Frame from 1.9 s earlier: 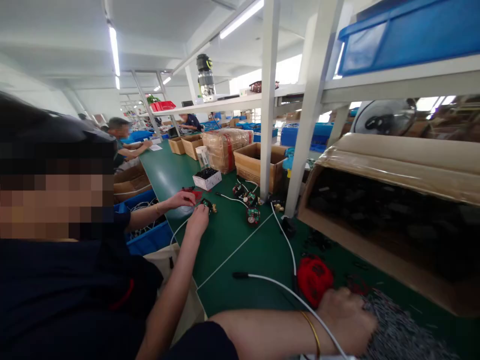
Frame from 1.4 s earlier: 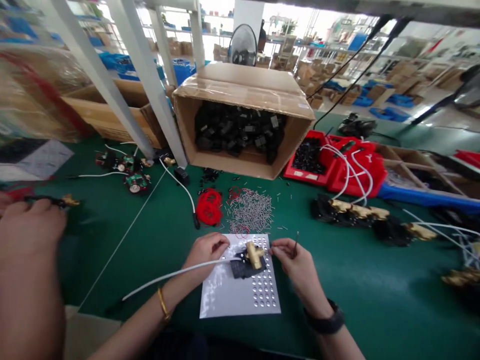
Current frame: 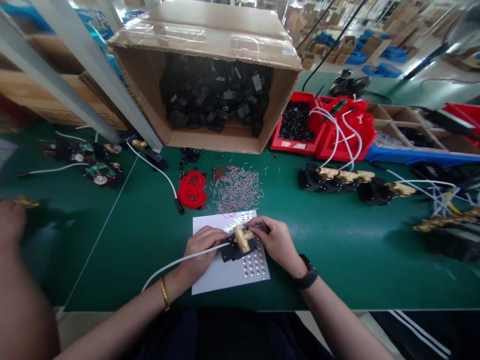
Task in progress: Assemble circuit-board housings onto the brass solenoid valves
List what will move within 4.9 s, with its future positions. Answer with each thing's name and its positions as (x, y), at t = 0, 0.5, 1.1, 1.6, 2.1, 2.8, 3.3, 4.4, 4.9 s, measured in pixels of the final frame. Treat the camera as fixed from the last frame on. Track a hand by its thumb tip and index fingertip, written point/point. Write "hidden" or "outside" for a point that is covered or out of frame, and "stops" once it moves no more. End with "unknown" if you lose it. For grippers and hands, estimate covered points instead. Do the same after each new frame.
black tweezers: (257, 226) (261, 236) (281, 194) (262, 195) (274, 188) (268, 191) (276, 188) (283, 248) (266, 260)
left hand: (223, 241)/(228, 240) (218, 241)/(228, 234) (217, 239)/(226, 238) (213, 238)/(220, 231) (220, 253)/(225, 246) (226, 250)/(226, 241) (228, 254)/(225, 247) (223, 230)/(226, 229) (220, 237)/(232, 235)
right hand: (253, 227)/(248, 228) (261, 236)/(246, 230) (271, 200)/(273, 194) (265, 200)/(266, 201) (265, 196)/(268, 196) (268, 202)/(269, 202) (270, 200)/(272, 199) (262, 250)/(265, 244) (268, 262)/(256, 256)

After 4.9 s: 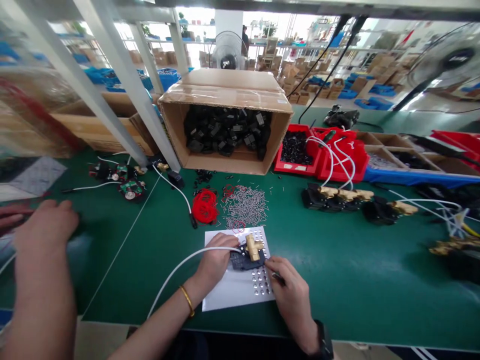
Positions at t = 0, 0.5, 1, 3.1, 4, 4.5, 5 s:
black housing with brass valve and white cable: (247, 254) (249, 255) (250, 256) (397, 234) outside outside outside
left hand: (231, 249)/(242, 248) (218, 238)/(223, 230) (215, 228)/(220, 233) outside/(474, 195) (383, 229)/(373, 232) (369, 267)/(363, 260) (363, 224)/(364, 221)
right hand: (277, 276)/(265, 270) (269, 275)/(267, 245) (258, 269)/(253, 242) (347, 243)/(374, 230) (457, 238)/(465, 232) (325, 235)/(323, 230) (417, 256)/(436, 236)

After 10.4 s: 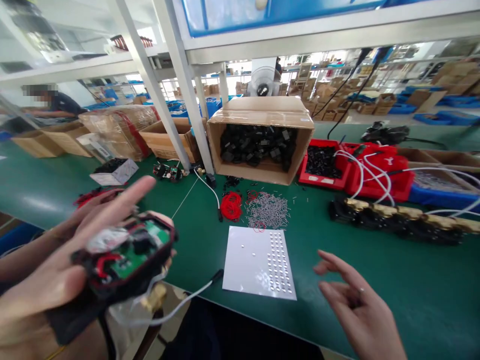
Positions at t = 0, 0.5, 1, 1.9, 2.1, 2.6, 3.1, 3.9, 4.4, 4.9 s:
circuit-board housing with brass valve and white cable: (205, 234) (251, 322) (251, 256) (262, 285) (261, 280) (262, 278) (254, 261) (247, 257) stops
black tweezers: hidden hidden hidden (300, 260) (298, 260) (298, 258) (299, 260) (279, 262) stops
right hand: (318, 287)/(318, 260) outside/(238, 303) (244, 262)/(258, 251) (293, 254)/(288, 261) (282, 250)/(283, 255) (283, 250)/(284, 258) (288, 253)/(292, 258) (272, 258)/(273, 261) (270, 259)/(271, 262) (269, 260)/(269, 261)

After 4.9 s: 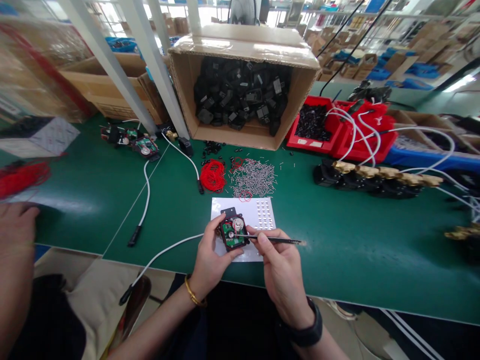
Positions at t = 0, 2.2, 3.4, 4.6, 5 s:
circuit-board housing with brass valve and white cable: (234, 231) hidden (236, 221) (248, 231) (260, 210)
black tweezers: (270, 239) (255, 125) (258, 220) (273, 244) (260, 233)
black plastic housing cover: hidden (255, 129) (241, 223) (249, 238) (257, 217)
right hand: (262, 235)/(261, 235) (252, 132)/(258, 131) (242, 229)/(240, 219) (262, 242)/(255, 221) (277, 221)/(261, 215)

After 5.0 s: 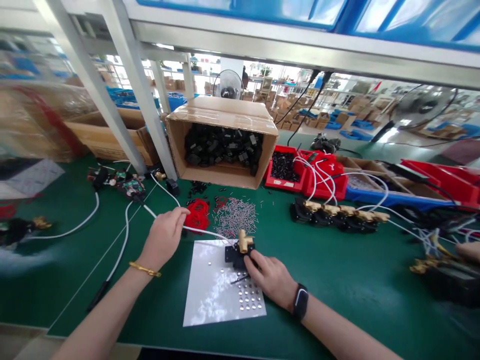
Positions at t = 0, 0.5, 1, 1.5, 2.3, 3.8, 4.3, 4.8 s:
black tweezers: (241, 279) (266, 216) (265, 217) (280, 223) (259, 244) (258, 248) (263, 252) (264, 248)
left hand: (184, 215)/(189, 216) (211, 232)/(217, 223) (222, 218)/(223, 221) (221, 244)/(219, 240) (236, 244)/(231, 249) (230, 244)/(238, 248) (222, 252)/(235, 251) (197, 258)/(204, 244)
right hand: (257, 265)/(242, 259) (260, 225)/(262, 227) (261, 223)/(262, 228) (269, 227)/(270, 234) (254, 244)/(252, 250) (256, 249)/(249, 248) (258, 254)/(247, 245) (261, 255)/(255, 248)

